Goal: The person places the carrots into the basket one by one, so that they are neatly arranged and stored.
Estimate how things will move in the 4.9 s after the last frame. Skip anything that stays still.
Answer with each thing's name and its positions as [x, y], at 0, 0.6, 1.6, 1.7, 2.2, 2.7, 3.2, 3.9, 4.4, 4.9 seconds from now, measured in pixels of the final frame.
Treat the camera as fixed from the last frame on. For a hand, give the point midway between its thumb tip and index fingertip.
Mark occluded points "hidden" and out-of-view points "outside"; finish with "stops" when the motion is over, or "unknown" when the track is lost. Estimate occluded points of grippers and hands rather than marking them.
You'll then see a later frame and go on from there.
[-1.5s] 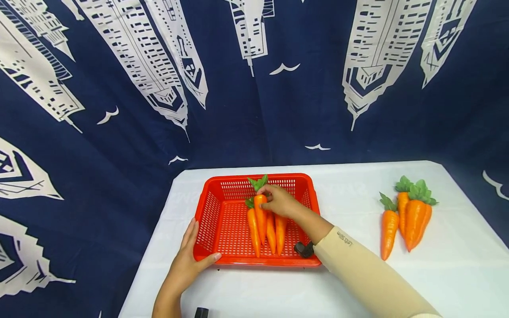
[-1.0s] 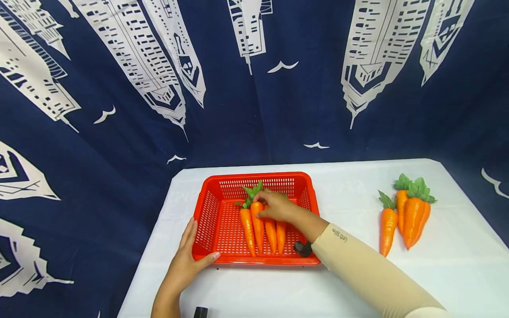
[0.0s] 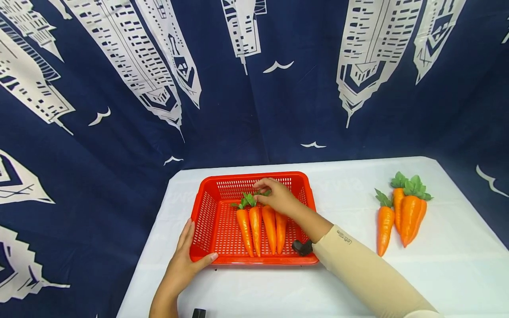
orange carrot with green leaves: [385, 227] [385, 227] [385, 227] [385, 227] [385, 227] [386, 228] [386, 228] [380, 224] [372, 229] [359, 218]
right hand: [259, 192] [276, 175] [335, 183] [342, 185] [372, 200] [387, 207] [382, 209] [375, 214] [374, 212] [363, 198]

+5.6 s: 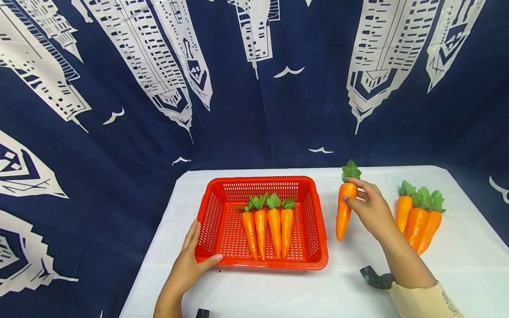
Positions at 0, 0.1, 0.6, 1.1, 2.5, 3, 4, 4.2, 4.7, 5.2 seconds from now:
orange carrot with green leaves: [345, 206] [341, 204] [316, 195] [290, 191] [268, 222] [268, 230] stops
right hand: [351, 186] [346, 183] [320, 178] [294, 175] [270, 211] [271, 218] [293, 178] [308, 173] [344, 168] [382, 174]

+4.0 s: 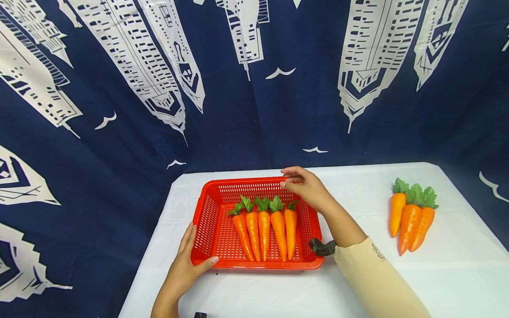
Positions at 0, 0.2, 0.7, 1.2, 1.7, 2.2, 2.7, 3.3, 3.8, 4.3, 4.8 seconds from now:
orange carrot with green leaves: [409, 225] [409, 225] [409, 225] [409, 225] [409, 225] [409, 225] [406, 226] [400, 223] [402, 227] [403, 225] [392, 213]
right hand: [287, 178] [301, 172] [337, 168] [374, 173] [398, 184] [413, 197] [416, 207] [409, 212] [409, 214] [411, 209] [404, 196]

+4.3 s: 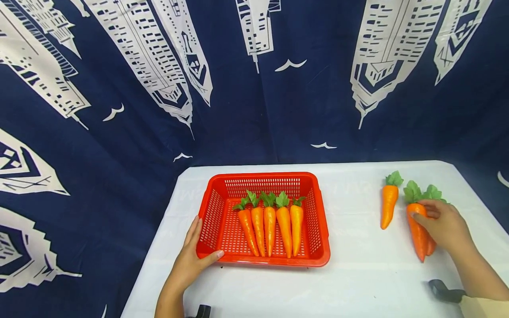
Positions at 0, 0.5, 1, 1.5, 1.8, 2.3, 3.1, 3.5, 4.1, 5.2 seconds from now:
orange carrot with green leaves: [418, 227] [408, 215] [390, 204] [369, 193] [354, 189] [325, 186] [278, 195] [276, 209] [269, 218] [270, 226]
right hand: [424, 210] [417, 196] [400, 183] [377, 171] [363, 168] [330, 166] [282, 180] [279, 197] [272, 208] [276, 192]

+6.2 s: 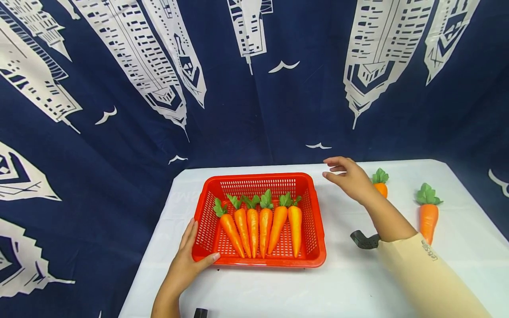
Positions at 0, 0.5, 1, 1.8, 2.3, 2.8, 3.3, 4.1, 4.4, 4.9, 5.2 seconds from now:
orange carrot with green leaves: [381, 191] [381, 191] [381, 191] [375, 202] [376, 199] [371, 192] [362, 185] [333, 175] [319, 174] [288, 185] [271, 190]
right hand: [329, 167] [361, 166] [383, 177] [384, 188] [385, 185] [380, 175] [369, 166] [338, 155] [323, 155] [290, 167] [273, 174]

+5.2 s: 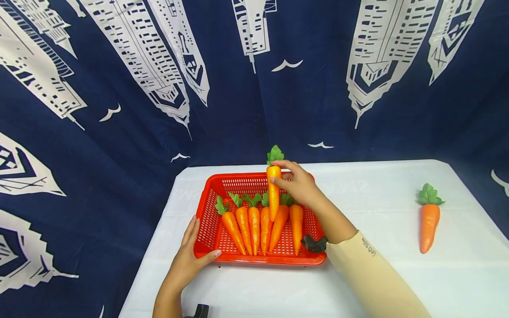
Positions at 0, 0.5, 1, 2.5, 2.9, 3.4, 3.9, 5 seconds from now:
orange carrot with green leaves: [274, 188] [263, 200] [261, 213] [258, 225] stops
right hand: [276, 172] [266, 185] [264, 199] [284, 173] [301, 170] [333, 171] [367, 178] [439, 198]

